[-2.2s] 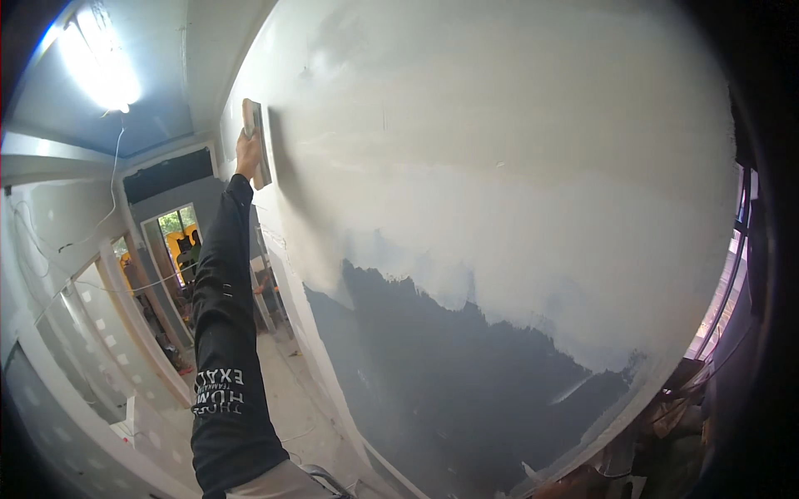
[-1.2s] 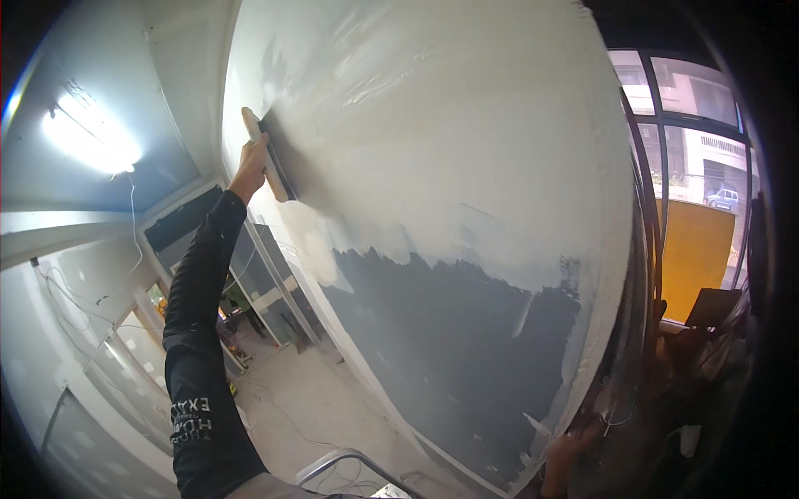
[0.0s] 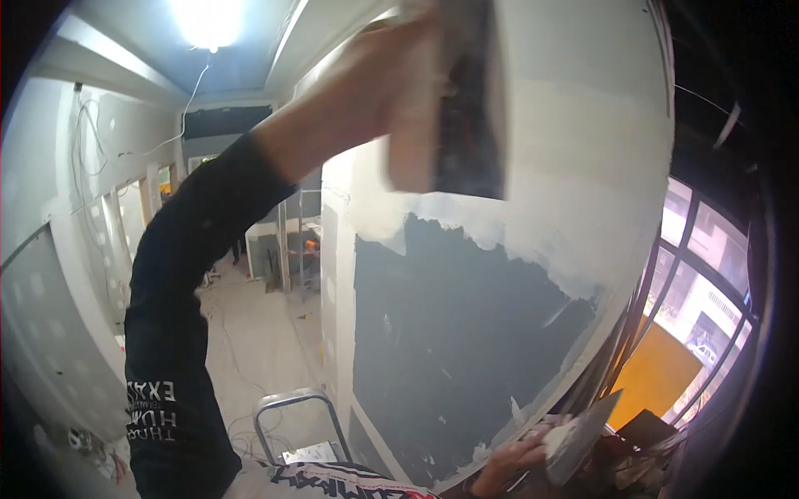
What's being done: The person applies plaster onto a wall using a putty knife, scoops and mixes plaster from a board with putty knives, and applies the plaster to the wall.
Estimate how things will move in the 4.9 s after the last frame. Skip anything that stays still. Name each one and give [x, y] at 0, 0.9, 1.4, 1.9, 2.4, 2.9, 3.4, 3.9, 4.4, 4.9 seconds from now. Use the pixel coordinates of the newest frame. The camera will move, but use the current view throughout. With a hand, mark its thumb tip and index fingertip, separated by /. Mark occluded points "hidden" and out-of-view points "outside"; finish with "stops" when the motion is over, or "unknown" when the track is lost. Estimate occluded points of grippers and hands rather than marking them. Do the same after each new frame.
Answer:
wide plastering blade with wooden grip: [447, 100] outside outside outside outside outside hidden hidden hidden hidden
metal putty knife: [574, 439] [301, 370] [298, 368] [310, 352] [315, 328] [276, 443] outside hidden hidden hidden
left hand: [425, 47]/[437, 48] outside outside outside outside unknown
right hand: [540, 432]/[553, 419] [308, 388]/[319, 383] [303, 385]/[310, 380] [322, 373]/[319, 368] [323, 348]/[321, 342] unknown

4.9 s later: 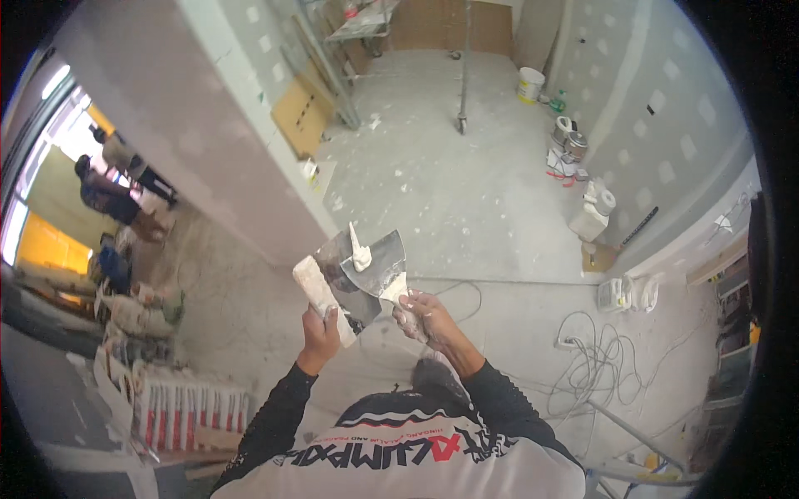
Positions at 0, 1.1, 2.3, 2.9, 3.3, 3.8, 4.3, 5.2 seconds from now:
wide plastering blade with wooden grip: [337, 287] [485, 84] [506, 53] [492, 39] [478, 37] [442, 30] [438, 30] [422, 14]
metal putty knife: [387, 278] [560, 252] hidden hidden [471, 24] [390, 14] [389, 20] [419, 5]
left hand: [333, 307]/[330, 300] [470, 73]/[479, 84] [497, 49]/[504, 53] [486, 36]/[491, 40] [477, 35]/[474, 39] [444, 29]/[440, 33] [439, 28]/[434, 33] [426, 13]/[420, 16]
right hand: [403, 297]/[398, 305] [553, 258]/[554, 258] [558, 125]/[558, 128] [550, 92]/[549, 94] [480, 29]/[474, 26] [395, 11]/[392, 13] [392, 16]/[391, 18] [420, 5]/[416, 3]

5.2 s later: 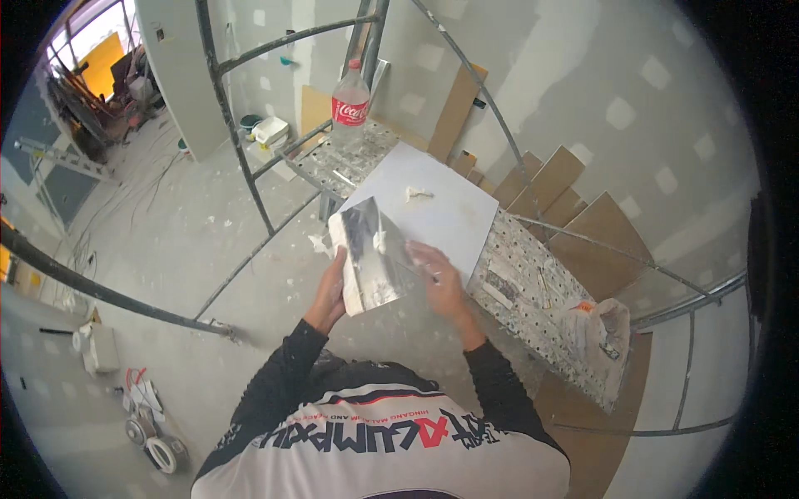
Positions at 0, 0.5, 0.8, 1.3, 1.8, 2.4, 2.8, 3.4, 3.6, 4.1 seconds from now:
wide plastering blade with wooden grip: [365, 256] [343, 226] [364, 227] [362, 234] [365, 223] [344, 230] [280, 251] [275, 268] [275, 267] [266, 269]
metal putty knife: [406, 253] [461, 271] [391, 264] [387, 247] [428, 268] [442, 216] [441, 198] [436, 216] [440, 212] [433, 219]
left hand: [339, 249]/[360, 248] [323, 222]/[338, 225] [344, 232]/[344, 229] [347, 213]/[363, 226] [344, 206]/[354, 217] [325, 223]/[331, 226] [257, 244]/[274, 249] [251, 261]/[268, 269] [252, 264]/[269, 270] [242, 267]/[256, 268]
right hand: [420, 270]/[414, 245] [459, 300]/[455, 287] [406, 295]/[398, 284] [414, 276]/[408, 249] [434, 300]/[431, 279] [436, 239]/[435, 226] [450, 226]/[443, 202] [452, 239]/[439, 221] stops

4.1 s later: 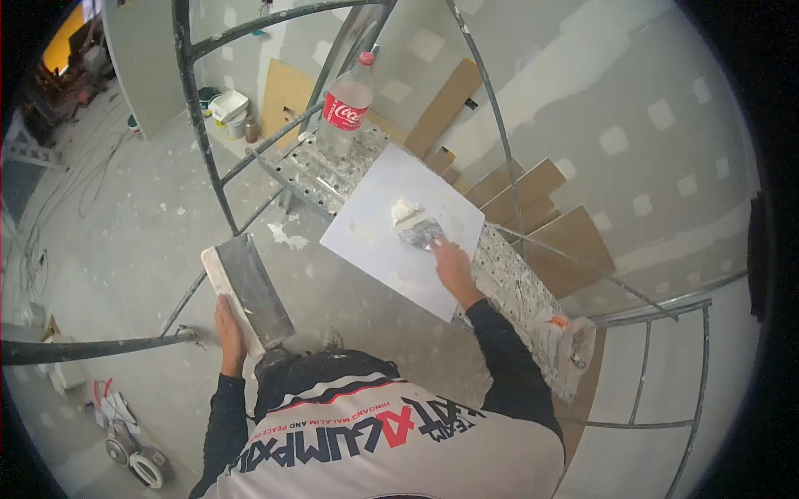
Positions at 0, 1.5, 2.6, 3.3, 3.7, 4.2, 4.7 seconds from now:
wide plastering blade with wooden grip: [247, 294] [247, 295] [419, 209] [296, 253] [200, 397] outside outside
metal putty knife: [424, 235] [411, 222] [476, 219] [437, 229] [284, 387] outside [148, 482]
left hand: [221, 297]/[234, 291] [217, 299]/[235, 294] [402, 195]/[417, 203] [266, 268]/[277, 257] [204, 430]/[190, 403] outside outside
right hand: [441, 251]/[429, 236] [436, 235]/[423, 224] [475, 248]/[477, 229] [438, 260]/[434, 243] [321, 394]/[305, 388] outside [167, 470]/[150, 483]

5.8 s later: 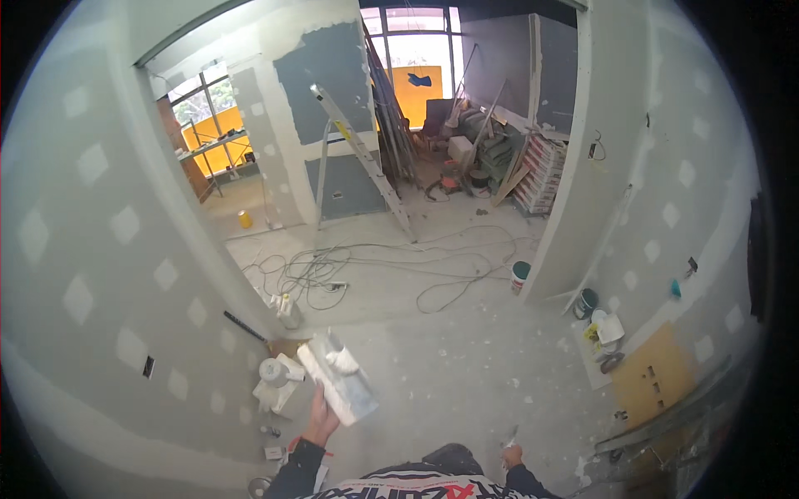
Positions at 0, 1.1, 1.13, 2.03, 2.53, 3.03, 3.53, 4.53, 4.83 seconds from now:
wide plastering blade with wooden grip: [337, 378] [391, 224] [390, 218] [416, 196] [415, 197] [410, 192] [406, 170] [346, 111] [329, 96]
metal putty knife: [511, 439] [477, 249] [474, 245] [375, 189] [368, 187] [370, 196] [416, 188] [313, 92] [310, 94]
aluminium stepladder: [351, 150] [351, 150] [351, 150] [340, 153] [341, 156] [346, 163] [338, 164] stops
left hand: [320, 381]/[339, 372] [379, 223]/[387, 225] [380, 217]/[388, 219] [416, 194]/[410, 200] [415, 194]/[411, 201] [408, 188]/[406, 196] [406, 167]/[401, 172] [346, 109]/[342, 112] [328, 94]/[325, 96]
right hand: [498, 454]/[498, 457] [478, 258]/[479, 259] [477, 255]/[478, 256] [369, 193]/[372, 191] [371, 193]/[372, 189] [374, 201]/[375, 197] [422, 190]/[418, 189] [316, 99]/[314, 103] [312, 100]/[310, 103]

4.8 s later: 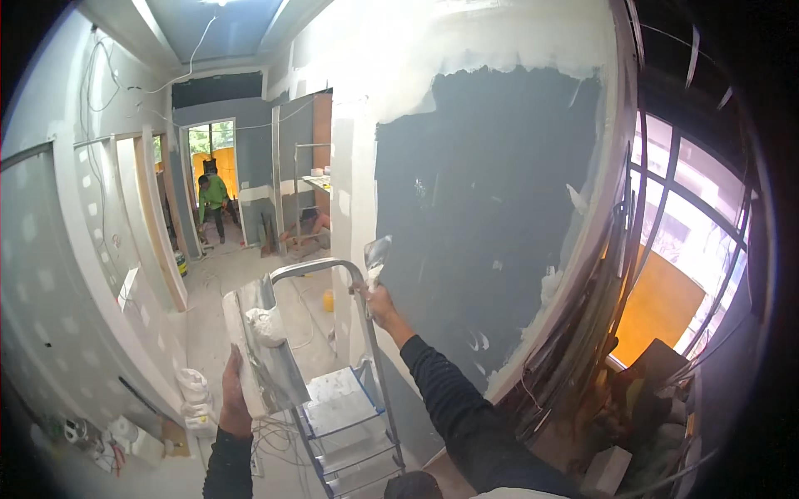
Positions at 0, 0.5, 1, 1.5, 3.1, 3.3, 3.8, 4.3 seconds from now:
wide plastering blade with wooden grip: [265, 346] [287, 251] [331, 196] [345, 189] [374, 21] [379, 24] [392, 14] [435, 5]
metal putty knife: [376, 262] [366, 273] [373, 281] [380, 286] [620, 251] [630, 245] [624, 240] [612, 224]
left hand: [233, 346]/[259, 335] [259, 245]/[282, 239] [310, 184]/[330, 190] [326, 176]/[345, 184] [376, 16]/[372, 17] [380, 18]/[374, 18] [397, 7]/[397, 13] [444, 0]/[437, 3]
right hand: [356, 282]/[355, 286] [343, 294]/[351, 302] [351, 297]/[350, 303] [372, 308]/[370, 303] [606, 229]/[615, 224] [607, 226]/[615, 223] [606, 220]/[611, 217] [611, 204]/[613, 202]

